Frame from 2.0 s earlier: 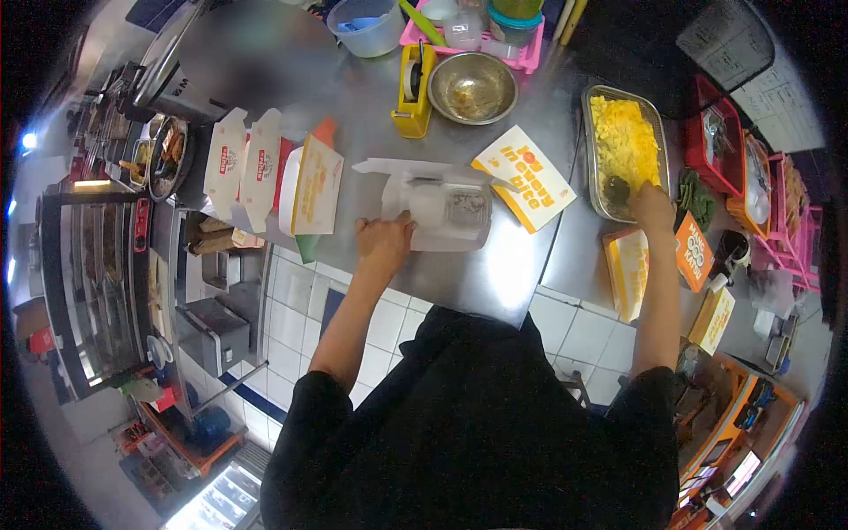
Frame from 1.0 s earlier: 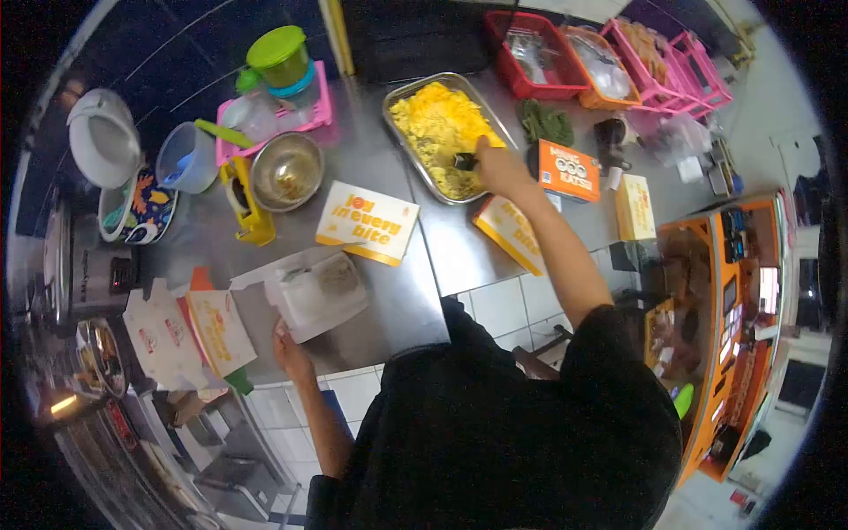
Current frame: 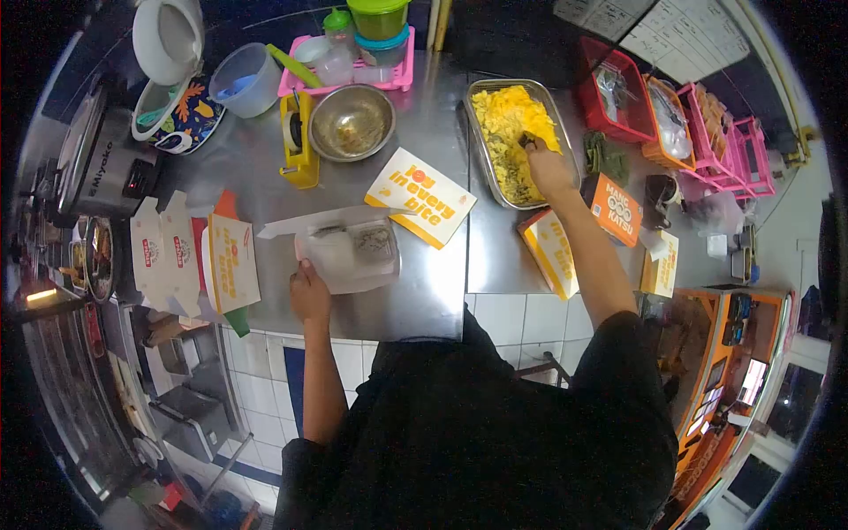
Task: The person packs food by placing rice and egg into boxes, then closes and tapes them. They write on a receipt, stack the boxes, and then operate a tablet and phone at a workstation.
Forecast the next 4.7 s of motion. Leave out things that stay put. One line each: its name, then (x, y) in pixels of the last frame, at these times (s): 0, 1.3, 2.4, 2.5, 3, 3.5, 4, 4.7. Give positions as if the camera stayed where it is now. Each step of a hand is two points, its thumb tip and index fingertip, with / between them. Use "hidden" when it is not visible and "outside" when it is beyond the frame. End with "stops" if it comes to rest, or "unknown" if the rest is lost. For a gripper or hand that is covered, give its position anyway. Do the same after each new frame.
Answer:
white and yellow meal box: (347, 249) (352, 251) (351, 255) (357, 256) (354, 256) (356, 253) (351, 251) (342, 272)
black measuring scoop: (527, 140) (527, 179) (397, 257) (466, 218) (496, 172) (519, 193) (364, 269) (498, 158)
left hand: (306, 256)/(306, 259) (312, 269)/(315, 266) (311, 283)/(325, 288) (304, 279)/(324, 282) (305, 278)/(324, 277) (311, 279)/(325, 283) (308, 281)/(328, 286) (282, 260)/(288, 247)
right hand: (536, 156)/(534, 151) (540, 180)/(544, 186) (393, 279)/(398, 285) (466, 243)/(470, 253) (509, 183)/(512, 179) (527, 214)/(527, 219) (352, 295)/(359, 290) (401, 246)/(379, 205)

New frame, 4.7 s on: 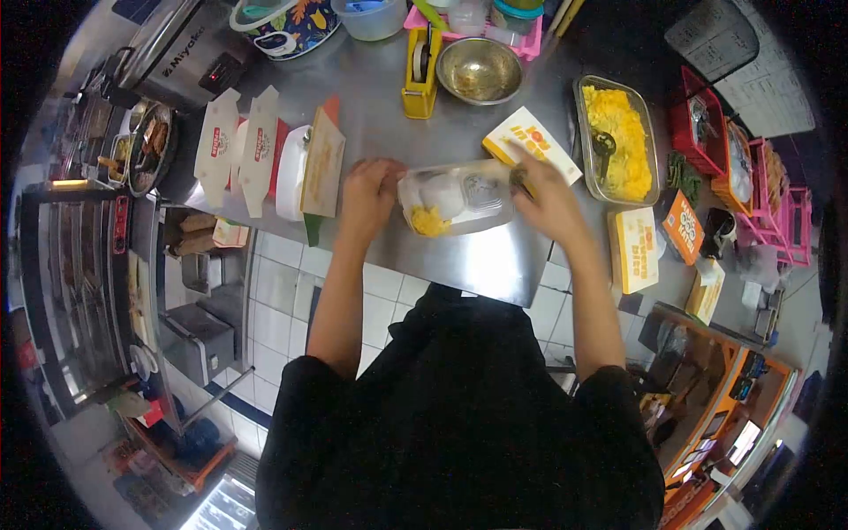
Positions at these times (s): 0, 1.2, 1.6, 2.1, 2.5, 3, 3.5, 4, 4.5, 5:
white and yellow meal box: (457, 199) (448, 213) (442, 214) (442, 212) (445, 210) (446, 205) (458, 211) (456, 211) (456, 211) (485, 221)
left hand: (392, 173)/(403, 160) (410, 203)/(408, 200) (411, 217)/(402, 171) (419, 243)/(438, 193) (427, 239)/(441, 197) (415, 111)/(401, 102) (417, 78)/(419, 83) (397, 113)/(391, 120) (443, 237)/(436, 249) (435, 234)/(426, 232)
right hand: (523, 190)/(515, 145) (484, 197)/(490, 200) (476, 227)/(454, 185) (460, 249)/(443, 198) (461, 239)/(447, 200) (456, 240)/(452, 199) (452, 243)/(461, 201) (454, 243)/(463, 205) (452, 243)/(461, 204) (475, 240)/(497, 197)

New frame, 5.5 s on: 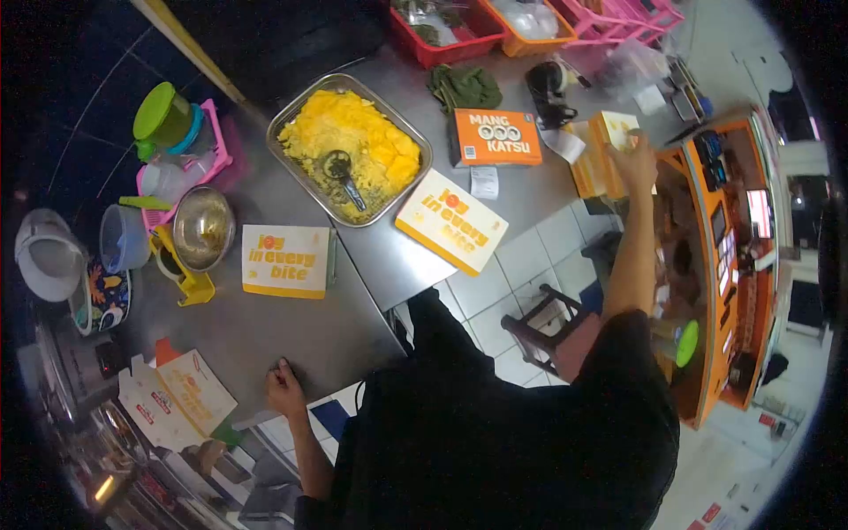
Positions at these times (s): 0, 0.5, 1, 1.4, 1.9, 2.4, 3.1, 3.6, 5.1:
white and yellow meal box: (619, 148) (599, 143) (604, 150) stops
white and yellow meal box: (286, 261) (286, 261) (277, 257) (279, 252) (278, 259) (285, 276) (284, 275) (295, 278) (624, 143)
white and yellow meal box: (452, 221) (452, 221) (452, 221) (452, 221) (452, 221) (452, 221) (452, 221) (452, 221) (403, 274)
left hand: (281, 357)/(285, 374) (176, 330)/(181, 332) (175, 278)/(185, 276) (176, 283)/(186, 278) (204, 310)/(199, 309) (270, 311)/(260, 281) (295, 300)/(303, 312) (297, 311)/(289, 311) (181, 285)/(187, 284)
right hand: (605, 143)/(634, 130) (591, 133)/(604, 124) (281, 299)/(265, 255) (288, 289)/(268, 257) (291, 289)/(269, 263) (307, 302)/(273, 281) (308, 299)/(276, 281) (296, 309)/(282, 259) (424, 311)/(405, 273)

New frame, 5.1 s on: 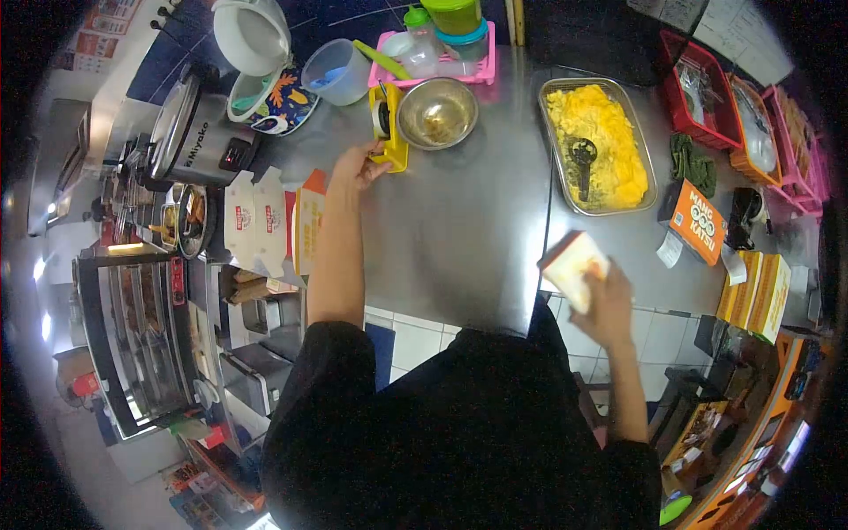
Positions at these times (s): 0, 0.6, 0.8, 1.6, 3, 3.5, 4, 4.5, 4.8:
white and yellow meal box: (578, 272) (493, 236) (492, 234) (615, 256) (789, 300) stops
white and yellow meal box: (307, 228) (307, 228) (307, 228) (319, 231) (518, 233) (505, 233) stops
black measuring scoop: (583, 152) (583, 152) (583, 152) (583, 152) (583, 152) (583, 152) (584, 129) (568, 112) (568, 118)
left hand: (379, 143)/(383, 145) (465, 249)/(469, 263) (481, 258)/(478, 274) (321, 233)/(281, 240) (533, 279)/(531, 283) (466, 241)/(465, 239) (442, 258)/(439, 251) (422, 270)/(423, 264) (422, 264)/(422, 258)
right hand: (576, 311)/(590, 271) (488, 269)/(489, 227) (489, 265)/(491, 227) (614, 275)/(655, 226) (726, 285)/(720, 281) (656, 206)/(654, 208) (584, 140)/(593, 135) (578, 125)/(575, 116) (579, 130)/(580, 123)

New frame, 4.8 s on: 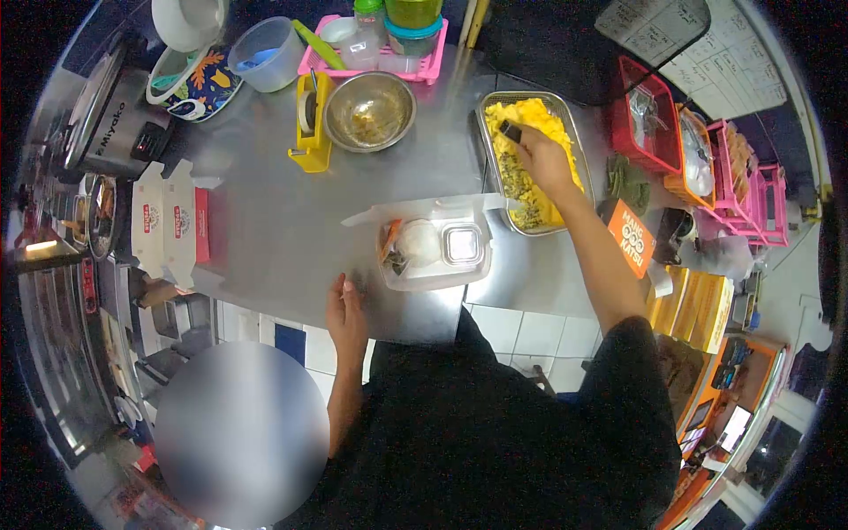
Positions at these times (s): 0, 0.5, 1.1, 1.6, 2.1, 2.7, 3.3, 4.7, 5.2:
black measuring scoop: (510, 130) (517, 183) (534, 206) (548, 213) (548, 214) (583, 208) (480, 286) (532, 167) (557, 210)
metal tray of scrambled egg: (534, 162) (533, 165) (529, 163) (558, 162) stops
left hand: (345, 281)/(343, 271) (351, 291)/(350, 280) (528, 208)/(520, 199) (520, 180)/(519, 178) (516, 184)/(521, 180) (510, 280)/(507, 274) (391, 244)/(383, 242) (354, 298)/(356, 292) (358, 296)/(362, 290)
right hand: (522, 144)/(523, 138) (530, 198)/(532, 195) (554, 219)/(559, 217) (562, 217)/(573, 219) (563, 217)/(573, 218) (600, 215)/(606, 224) (500, 298)/(504, 309) (552, 185)/(557, 184) (580, 217)/(581, 221)

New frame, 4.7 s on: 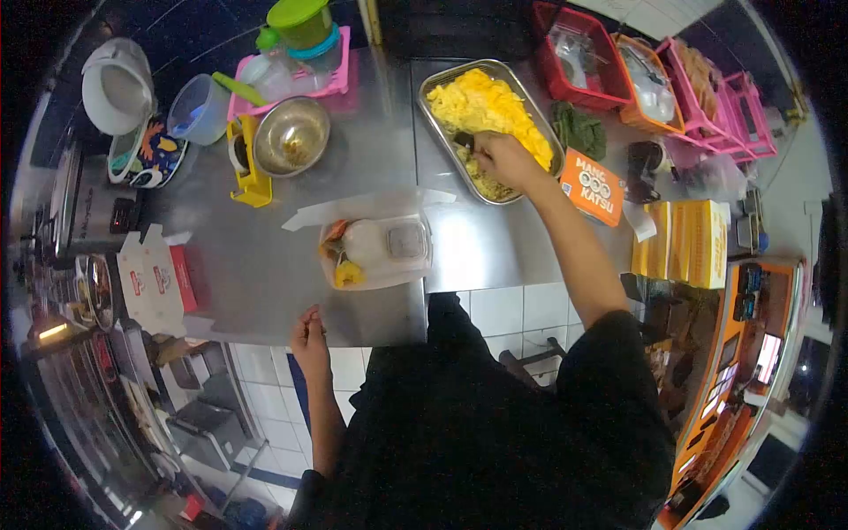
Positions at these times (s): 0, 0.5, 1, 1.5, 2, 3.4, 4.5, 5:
black measuring scoop: (464, 140) (501, 176) (382, 263) (519, 142) (486, 138) stops
left hand: (315, 312)/(318, 306) (318, 309)/(323, 303) (309, 313)/(314, 306) (291, 270)/(270, 253) (336, 253)/(328, 252) (323, 265)/(327, 253) (330, 248)/(335, 252) (343, 294)/(361, 242)
right hand: (479, 153)/(485, 150) (516, 176)/(519, 180) (381, 295)/(384, 285) (508, 175)/(520, 167) (416, 225)/(431, 200) (439, 264)/(424, 240) (417, 236)/(428, 244) (407, 287)/(369, 250)

